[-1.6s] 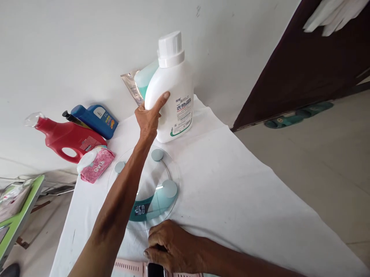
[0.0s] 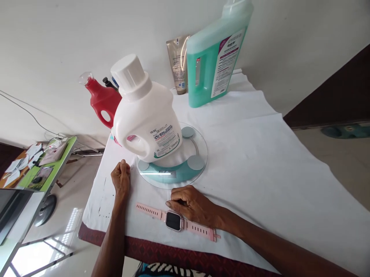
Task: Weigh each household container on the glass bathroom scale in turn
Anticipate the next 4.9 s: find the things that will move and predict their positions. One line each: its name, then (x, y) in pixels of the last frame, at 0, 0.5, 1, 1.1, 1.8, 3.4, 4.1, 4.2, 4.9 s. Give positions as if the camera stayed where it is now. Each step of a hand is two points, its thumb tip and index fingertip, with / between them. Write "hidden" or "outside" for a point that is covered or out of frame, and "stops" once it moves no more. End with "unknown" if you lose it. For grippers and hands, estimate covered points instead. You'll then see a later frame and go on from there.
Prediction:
white detergent bottle: (146, 119) (146, 119) (144, 122) (143, 121) (133, 79) stops
beige squeeze tube: (179, 65) (179, 65) (179, 65) (179, 65) (179, 65) (173, 63) (153, 118) stops
left hand: (123, 160)/(128, 173) (127, 160)/(129, 173) (125, 144)/(131, 143) (133, 135)/(133, 145) (123, 67)/(122, 88) (180, 61)/(174, 63) (160, 115)/(155, 115) (162, 116)/(156, 116) (126, 155)/(130, 155)
right hand: (167, 202)/(184, 209) (167, 202)/(184, 208) (168, 203)/(184, 209) (169, 203)/(185, 209) (170, 208)/(185, 208) (162, 210)/(178, 207) (169, 205)/(185, 209) stops

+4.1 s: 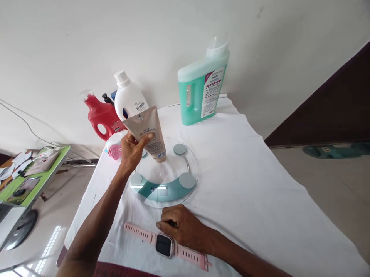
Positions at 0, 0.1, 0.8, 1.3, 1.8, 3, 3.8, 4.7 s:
beige squeeze tube: (148, 134) (150, 134) (150, 132) (150, 132) (151, 132) (131, 112) (135, 109) (135, 109)
green disinfectant jug: (202, 88) (202, 88) (202, 88) (202, 88) (202, 88) (202, 88) (202, 88) (206, 74)
left hand: (154, 134)/(149, 133) (155, 135)/(150, 133) (119, 169)/(123, 169) (119, 169)/(124, 169) (162, 144)/(146, 134) (136, 113)/(131, 116) (174, 102)/(158, 91) (207, 62)/(186, 88)

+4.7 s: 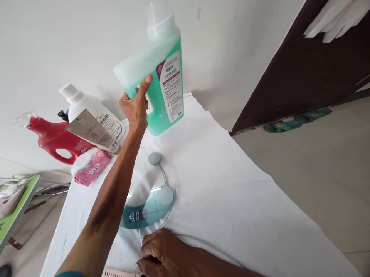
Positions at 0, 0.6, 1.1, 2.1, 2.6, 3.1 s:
green disinfectant jug: (156, 83) (88, 165) (100, 164) (113, 153) (109, 159) (32, 178)
left hand: (148, 72)/(138, 100) (53, 190)/(65, 202) (62, 198)/(76, 203) (75, 207)/(91, 215) (43, 209)/(78, 196) outside
right hand: (142, 273)/(160, 266) (139, 268)/(159, 265) (138, 266)/(157, 267) (136, 264)/(157, 265) stops

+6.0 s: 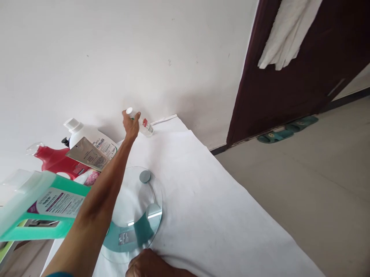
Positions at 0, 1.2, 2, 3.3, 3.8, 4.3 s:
small clear bottle with white cap: (142, 123) (102, 203) (102, 203) (98, 208) (132, 134) (147, 123)
left hand: (139, 109)/(130, 112) (75, 226)/(75, 203) (89, 228)/(92, 236) (85, 237)/(96, 227) (90, 230)/(97, 224) (91, 227)/(97, 223)
right hand: outside outside outside (91, 219)/(103, 198) (127, 138)/(132, 128) (141, 127)/(145, 117)

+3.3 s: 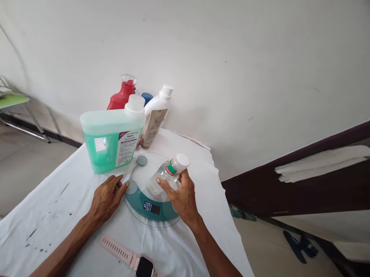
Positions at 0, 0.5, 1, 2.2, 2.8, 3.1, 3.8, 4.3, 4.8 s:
green disinfectant jug: (114, 138) (114, 138) (114, 138) (118, 135) (141, 124) (166, 141) (190, 155) stops
small clear bottle with white cap: (166, 175) (195, 134) (200, 134) (204, 131) stops
left hand: (128, 183)/(126, 179) (127, 178)/(125, 176) (129, 177)/(126, 176) (108, 128)/(97, 135) (137, 121)/(110, 126) (171, 135)/(134, 139) (190, 151)/(171, 156) (120, 161)/(116, 173) (122, 166)/(117, 175)
right hand: (157, 178)/(168, 168) (188, 134)/(198, 130) (192, 132)/(203, 128) (131, 262)/(130, 258) (141, 276)/(128, 251) outside/(128, 255) (148, 275)/(134, 252) (142, 266)/(130, 253) (137, 262)/(128, 253)

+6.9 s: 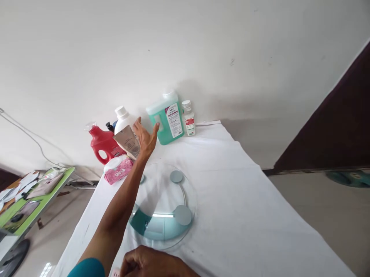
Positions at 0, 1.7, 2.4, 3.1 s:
beige squeeze tube: (128, 142) (137, 166) (142, 162) (140, 166)
left hand: (155, 123)/(140, 118) (120, 173)/(125, 165) (107, 193)/(113, 195) (140, 177)/(138, 170)

